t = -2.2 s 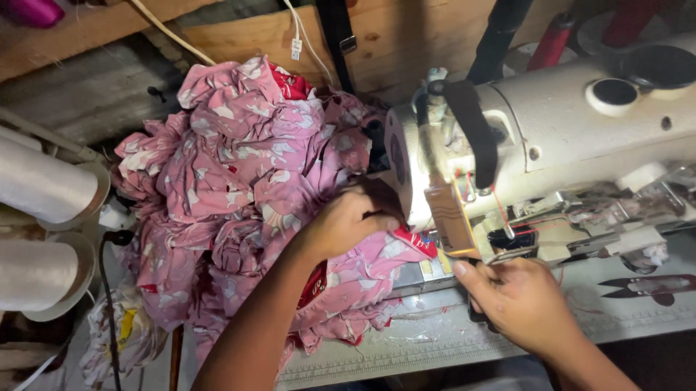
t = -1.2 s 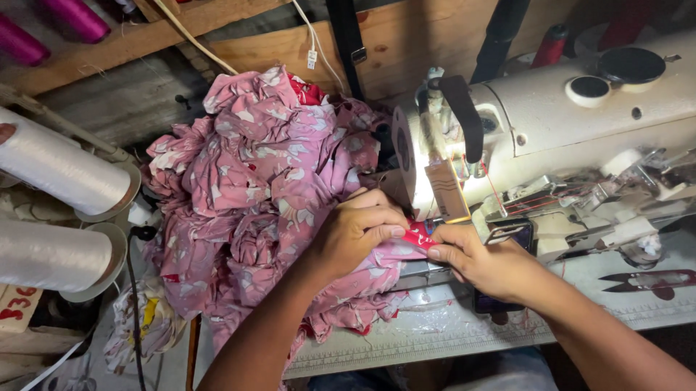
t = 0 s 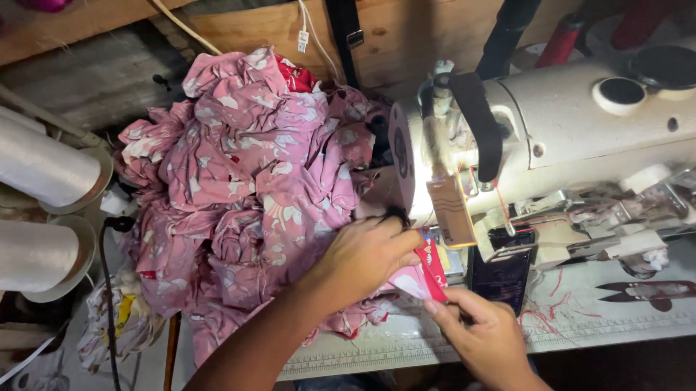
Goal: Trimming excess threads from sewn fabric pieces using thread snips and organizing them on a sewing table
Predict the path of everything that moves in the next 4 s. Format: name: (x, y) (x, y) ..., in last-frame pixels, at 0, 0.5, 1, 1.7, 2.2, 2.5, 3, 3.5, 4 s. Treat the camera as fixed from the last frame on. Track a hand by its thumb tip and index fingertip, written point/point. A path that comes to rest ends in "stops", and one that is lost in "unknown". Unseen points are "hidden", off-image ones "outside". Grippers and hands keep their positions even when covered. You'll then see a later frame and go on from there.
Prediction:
pink printed garment with red cuffs: (326, 250) (349, 269) (342, 275) (308, 255) (315, 254) (318, 250) (310, 248) stops
left hand: (418, 263)/(409, 250) (395, 234)/(388, 234) (399, 238)/(403, 232) (427, 277)/(409, 274) (423, 277)/(425, 272) (417, 268)/(408, 262) (422, 281)/(412, 282) (427, 289)/(420, 288) (426, 274)/(415, 283)
right hand: (430, 307)/(431, 307) (426, 289)/(421, 285) (428, 283)/(429, 287) (417, 307)/(416, 310) (427, 299)/(421, 308) (425, 314)/(424, 317) (423, 301)/(419, 290) (436, 296)/(429, 281) (443, 283)/(435, 268)

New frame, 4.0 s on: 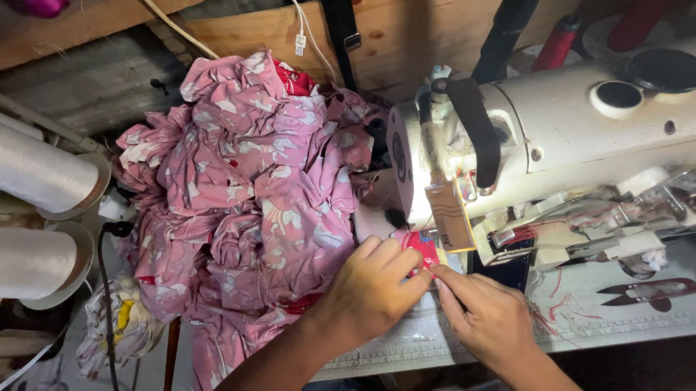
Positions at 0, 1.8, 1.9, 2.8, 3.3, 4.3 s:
pink printed garment with red cuffs: (310, 250) (326, 259) (339, 259) (312, 270) (304, 274) (315, 276)
thread snips: (648, 291) (648, 291) (649, 293) (413, 279) (418, 322) (449, 351)
left hand: (425, 276)/(414, 284) (352, 174)/(350, 162) (340, 204)/(340, 206) (357, 295)/(350, 303) (370, 318)/(368, 318) (398, 320)/(396, 326)

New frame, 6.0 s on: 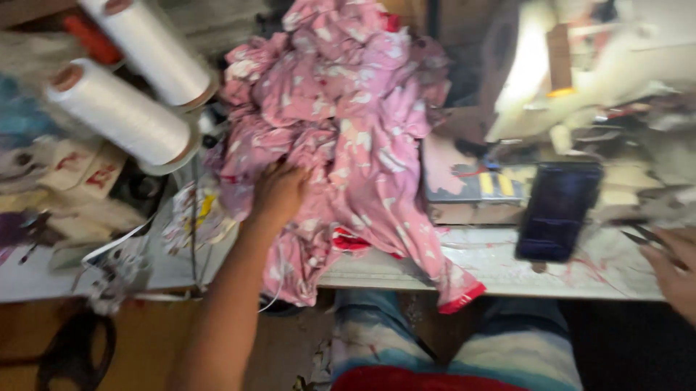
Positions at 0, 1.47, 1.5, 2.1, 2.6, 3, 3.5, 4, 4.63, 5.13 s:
pink printed garment with red cuffs: (375, 201) (409, 227) (407, 228) (403, 225) (403, 213) (375, 231) (392, 237) (387, 229) (393, 194) (396, 181)
thread snips: (652, 240) (519, 314) (514, 312) (658, 264) outside stops
left hand: (305, 181)/(307, 171) (482, 307)/(491, 264) (482, 309)/(491, 265) (478, 333)/(484, 266) (418, 262)/(435, 233) (333, 216)/(339, 184) (469, 286)/(481, 271) (476, 288)/(467, 286) (458, 153)/(454, 165) (467, 161)/(468, 147)
right hand: (652, 245)/(661, 229) (512, 318)/(524, 303) (507, 318)/(518, 303) (631, 278)/(636, 267) (560, 316)/(546, 291) (513, 315)/(501, 319) (494, 322)/(484, 321) (500, 307)/(498, 311) (485, 215)/(490, 211) (492, 209)/(494, 195)

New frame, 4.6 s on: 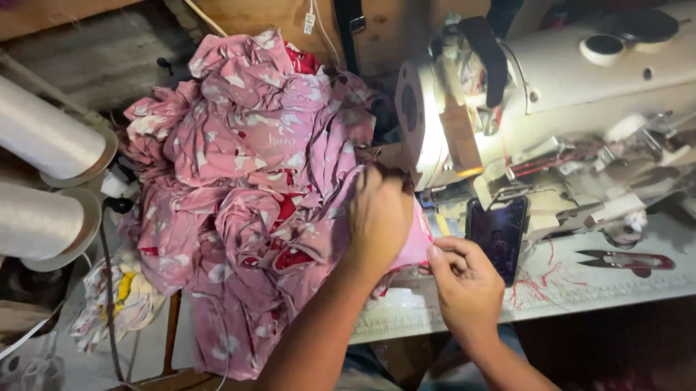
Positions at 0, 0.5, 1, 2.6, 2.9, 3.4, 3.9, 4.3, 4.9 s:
pink printed garment with red cuffs: (337, 239) (339, 225) (336, 227) (344, 232) (324, 226) (328, 278) (358, 289) (363, 301) (347, 294)
thread snips: (626, 261) (626, 261) (626, 261) (626, 261) (623, 262) (401, 303) hidden hidden hidden
left hand: (396, 188)/(395, 198) (407, 192)/(405, 178) (404, 188)/(413, 164) (410, 166)/(398, 155) (306, 149)/(304, 147) (345, 327)/(344, 329) (402, 365)/(401, 363) outside outside
right hand: (431, 250)/(436, 243) (438, 244)/(437, 229) (430, 261)/(433, 233) unknown

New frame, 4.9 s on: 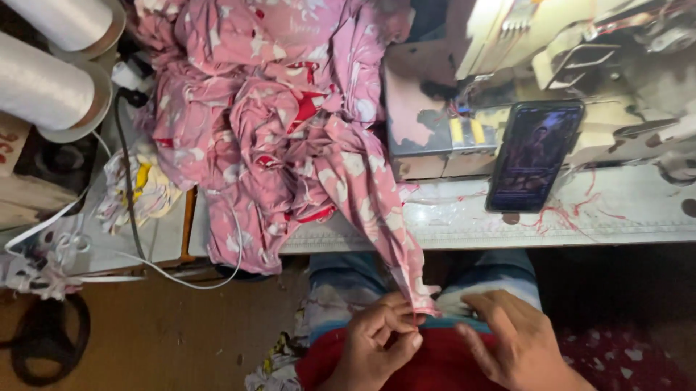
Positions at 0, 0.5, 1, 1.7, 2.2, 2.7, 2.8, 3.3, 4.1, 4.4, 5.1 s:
pink printed garment with red cuffs: (359, 201) (361, 207) (367, 198) (361, 179) (364, 199) (366, 204) (368, 204) (361, 198) (367, 177) (393, 159) (402, 157)
left hand: (414, 333)/(406, 335) (421, 341)/(413, 345) (408, 319)/(400, 317) (451, 260)/(438, 261) (387, 285)/(379, 284) (403, 286)/(415, 273) (400, 281)/(414, 270) (414, 283)/(419, 266) (402, 119)/(399, 134) (442, 89)/(434, 93) (451, 82)/(455, 60)
right hand: (449, 332)/(462, 294) (479, 306)/(481, 298) (487, 301)/(518, 280) (497, 246)/(473, 266) (456, 294)/(441, 278) (444, 326)/(436, 303) (435, 325)/(429, 297) (442, 290)/(437, 272) (431, 192)/(425, 201) (466, 153)/(448, 186) (472, 166)/(451, 184)

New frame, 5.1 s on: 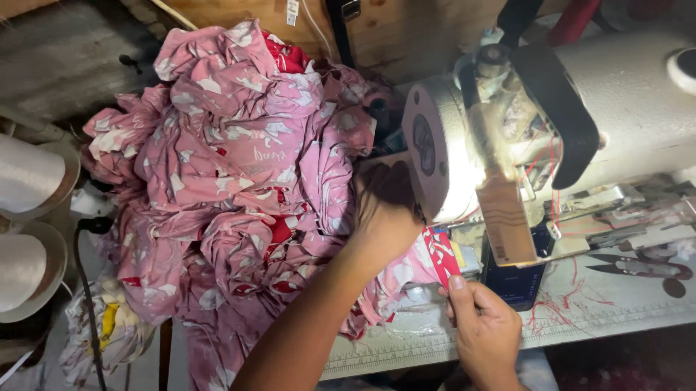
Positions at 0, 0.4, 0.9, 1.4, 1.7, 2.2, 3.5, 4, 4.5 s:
pink printed garment with red cuffs: (386, 277) (385, 278) (374, 278) (365, 269) (363, 268) (353, 307) (371, 281) (337, 280) (362, 285)
left hand: (422, 199)/(423, 180) (425, 200)/(419, 183) (412, 190)/(411, 165) (403, 206)/(412, 183) (405, 209)/(406, 174) (430, 267)/(419, 261) (414, 242)/(395, 236) (425, 285)/(421, 283) (424, 271)/(416, 272)
right hand: (458, 279)/(440, 296) (454, 277)/(462, 295) (446, 292)/(445, 262) (418, 346)/(409, 327) (423, 347)/(414, 334) (449, 269)/(434, 239) (431, 302)/(434, 311) (436, 302)/(430, 282) (437, 309)/(433, 299)

